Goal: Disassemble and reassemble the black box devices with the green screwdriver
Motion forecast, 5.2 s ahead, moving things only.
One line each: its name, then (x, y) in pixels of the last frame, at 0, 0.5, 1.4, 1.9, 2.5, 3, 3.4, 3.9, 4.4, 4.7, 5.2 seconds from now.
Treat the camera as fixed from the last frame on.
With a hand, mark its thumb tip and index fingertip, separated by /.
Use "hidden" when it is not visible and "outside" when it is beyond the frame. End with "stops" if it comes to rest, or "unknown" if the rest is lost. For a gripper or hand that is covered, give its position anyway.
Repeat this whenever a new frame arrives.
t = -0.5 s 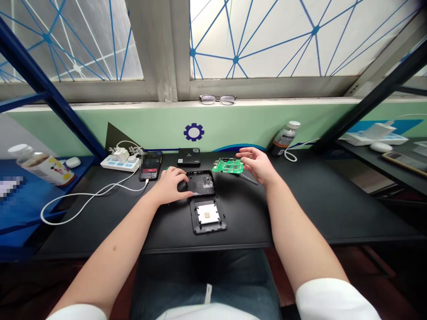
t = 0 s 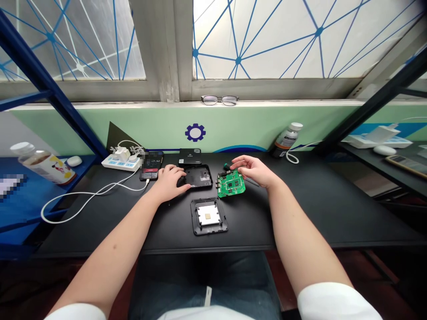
green circuit board: (230, 184) (224, 177) (229, 177) (228, 179) (224, 179) stops
green and black screwdriver: (234, 171) (234, 171) (234, 171) (234, 171) (234, 171) (230, 168) (222, 162) (196, 181) (200, 182) stops
left hand: (189, 185)/(187, 178) (189, 186)/(186, 167) (189, 187)/(187, 169) (190, 187)/(188, 169) (190, 187)/(189, 170) (196, 199)/(194, 186) (202, 232)/(198, 212) (201, 225)/(197, 207) (201, 229)/(197, 207) (201, 228)/(199, 205) (196, 220)/(196, 207)
right hand: (239, 173)/(233, 164) (232, 172)/(229, 165) (228, 173)/(229, 164) (226, 173)/(228, 165) (226, 168)/(230, 163) (229, 167)/(230, 163) (234, 154)/(241, 147) (199, 184)/(205, 168) (198, 188)/(205, 170) (196, 190)/(203, 172) (206, 181)/(196, 172)

